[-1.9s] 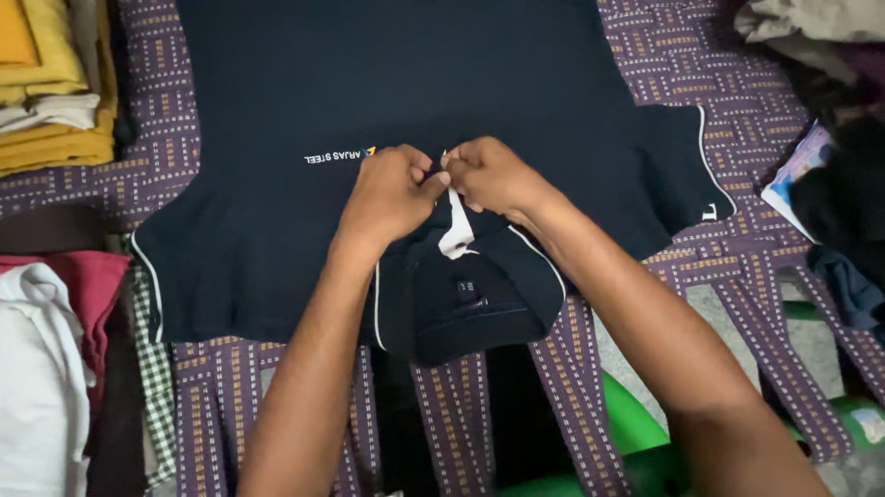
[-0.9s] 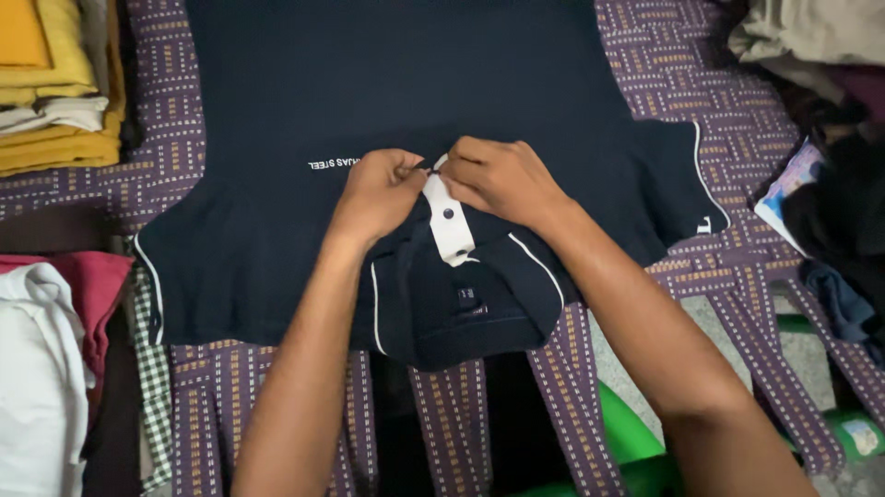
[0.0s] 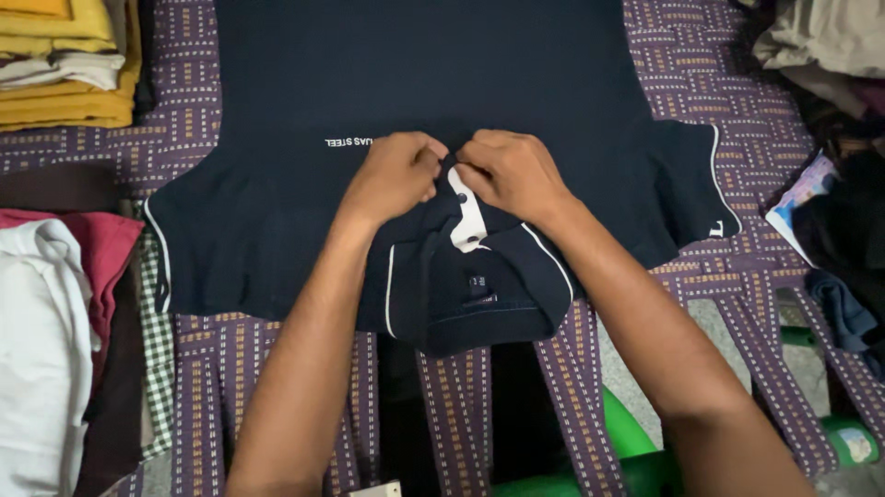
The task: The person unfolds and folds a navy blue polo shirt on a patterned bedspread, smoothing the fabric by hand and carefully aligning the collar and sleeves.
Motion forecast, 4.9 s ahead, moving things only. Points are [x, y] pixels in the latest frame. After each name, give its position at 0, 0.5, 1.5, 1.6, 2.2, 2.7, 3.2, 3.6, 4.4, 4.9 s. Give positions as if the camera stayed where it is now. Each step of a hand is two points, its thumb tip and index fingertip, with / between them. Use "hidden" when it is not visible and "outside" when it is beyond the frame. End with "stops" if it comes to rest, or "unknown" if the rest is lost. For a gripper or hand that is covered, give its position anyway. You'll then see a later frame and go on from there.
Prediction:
left hand: [435, 153]/[444, 156] [447, 166]/[446, 160] [446, 161]/[444, 151] [445, 169]/[444, 155] [463, 171]/[439, 176] [448, 201]/[441, 189] [445, 202]/[448, 188] [444, 205]/[432, 201] [458, 211]/[433, 212] [448, 196]/[445, 185]
right hand: [460, 169]/[469, 162] [465, 167]/[466, 156] [470, 172]/[458, 154] [464, 174]/[456, 160] [469, 176]/[480, 163] [479, 215]/[471, 201] [480, 206]/[472, 194] [476, 205]/[468, 194] [465, 205]/[454, 178] [462, 200]/[457, 186]

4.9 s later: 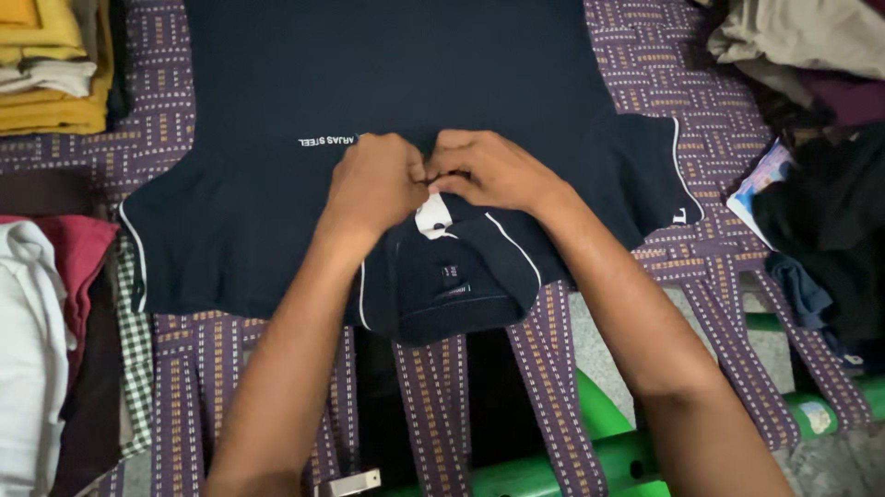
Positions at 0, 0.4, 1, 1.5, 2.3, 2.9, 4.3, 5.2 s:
navy blue polo shirt: [394, 90] [397, 88] [394, 89] [396, 85] [408, 111] [409, 105] [407, 102] [402, 110]
left hand: [421, 189]/[418, 178] [428, 191]/[416, 177] [436, 190]/[420, 183] [418, 195]/[403, 194] [426, 197]/[418, 187] [428, 202]/[423, 185] [414, 195]/[420, 183] [431, 255]/[408, 234]
right hand: [435, 192]/[429, 178] [437, 188]/[428, 175] [444, 183]/[435, 175] [440, 199]/[439, 182] [445, 198]/[439, 187] [437, 202]/[434, 178] [439, 198]/[444, 187] [457, 250]/[452, 230]

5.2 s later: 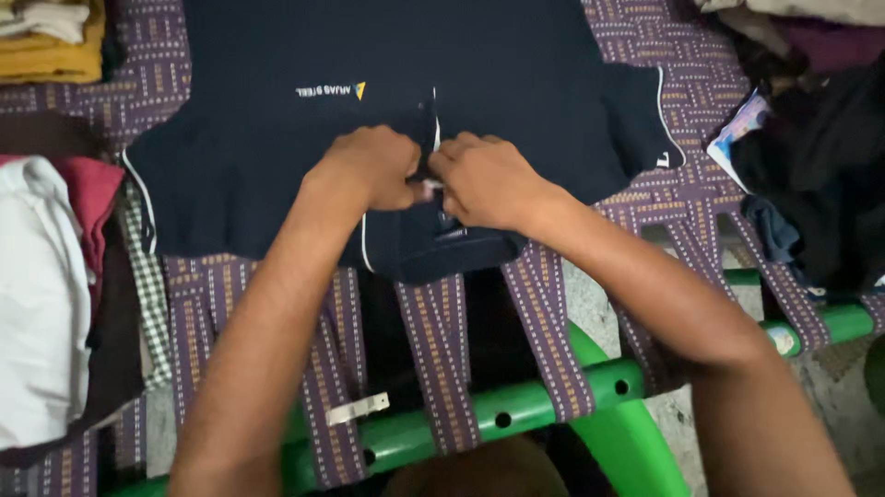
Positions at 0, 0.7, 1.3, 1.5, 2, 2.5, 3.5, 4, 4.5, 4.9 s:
navy blue polo shirt: [394, 55] [399, 86] [397, 82] [398, 78] [409, 88] [404, 74] outside outside [555, 51] [446, 116]
left hand: [423, 201]/[401, 182] [430, 189]/[429, 179] [438, 193]/[438, 178] [439, 197]/[440, 186] [427, 192]/[429, 193] [410, 232]/[409, 179] [484, 111]/[434, 71] unknown
right hand: [448, 196]/[443, 177] [453, 200]/[441, 188] [449, 203]/[456, 199] [453, 199]/[456, 168] [453, 198]/[452, 184] [469, 218]/[457, 177] outside unknown

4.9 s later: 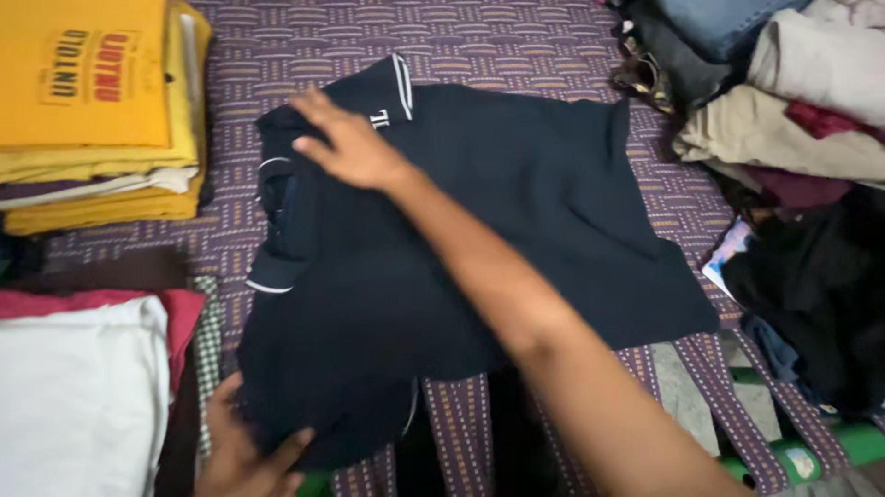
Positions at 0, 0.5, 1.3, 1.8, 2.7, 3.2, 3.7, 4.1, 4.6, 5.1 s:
navy blue polo shirt: [463, 242] [465, 234] [450, 201] [441, 214] [442, 218] [478, 231] [478, 231] [477, 244] [445, 254] [453, 226]
left hand: [297, 446]/[237, 381] [347, 170]/[330, 139] [326, 88]/[307, 57] [314, 199]/[282, 178] [321, 237]/[292, 211] [369, 308]/[353, 264] [438, 397]/[427, 321] [346, 402]/[372, 354] outside/[384, 478] outside/[406, 485]
right hand: [304, 143]/[297, 95] [585, 105]/[635, 66] [551, 76]/[578, 36] [520, 187]/[541, 156] [599, 191]/[631, 166] [494, 340]/[491, 293] [689, 290]/[727, 253] [701, 357]/[710, 308] [715, 337]/[722, 311] [775, 336]/[773, 324]

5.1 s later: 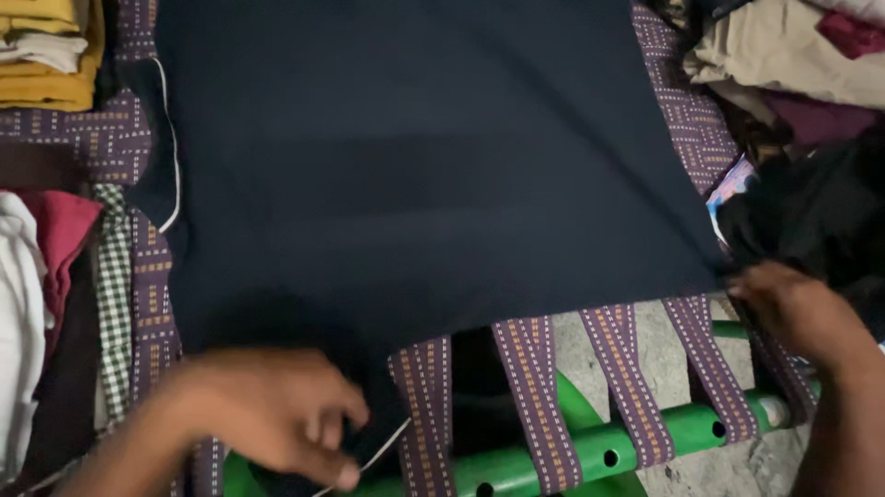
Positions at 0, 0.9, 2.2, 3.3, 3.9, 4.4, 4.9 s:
navy blue polo shirt: [422, 159] [397, 166] [433, 165] [433, 165] [438, 169] [400, 168] [400, 168]
left hand: [342, 458]/[347, 421] [187, 55]/[156, 45] [314, 94]/[276, 62] [322, 92]/[286, 55] [324, 87]/[288, 50] [316, 89]/[283, 49] [295, 60]/[265, 24]
right hand: [740, 291]/[739, 279] [607, 18]/[623, 14] [484, 65]/[518, 37] [631, 193]/[643, 159] [684, 160]/[709, 158] [388, 109]/[402, 67] [411, 55]/[446, 19]

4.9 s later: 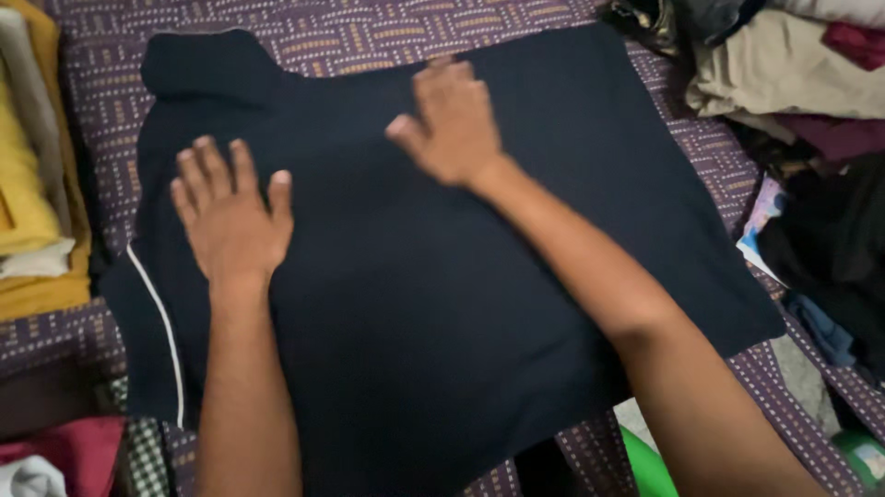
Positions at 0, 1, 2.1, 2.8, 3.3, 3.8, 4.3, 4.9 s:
navy blue polo shirt: [422, 255] [422, 255] [461, 326] [409, 205] [389, 249] [389, 240] [433, 252] [479, 235]
left hand: [282, 178]/[237, 143] [268, 228]/[255, 216] outside unknown
right hand: [403, 133]/[429, 82] [611, 216]/[616, 167] [736, 355]/[729, 330] [689, 186]/[687, 145] [630, 289]/[613, 232] [713, 234]/[687, 200] [527, 365]/[510, 310] [510, 383]/[505, 306]

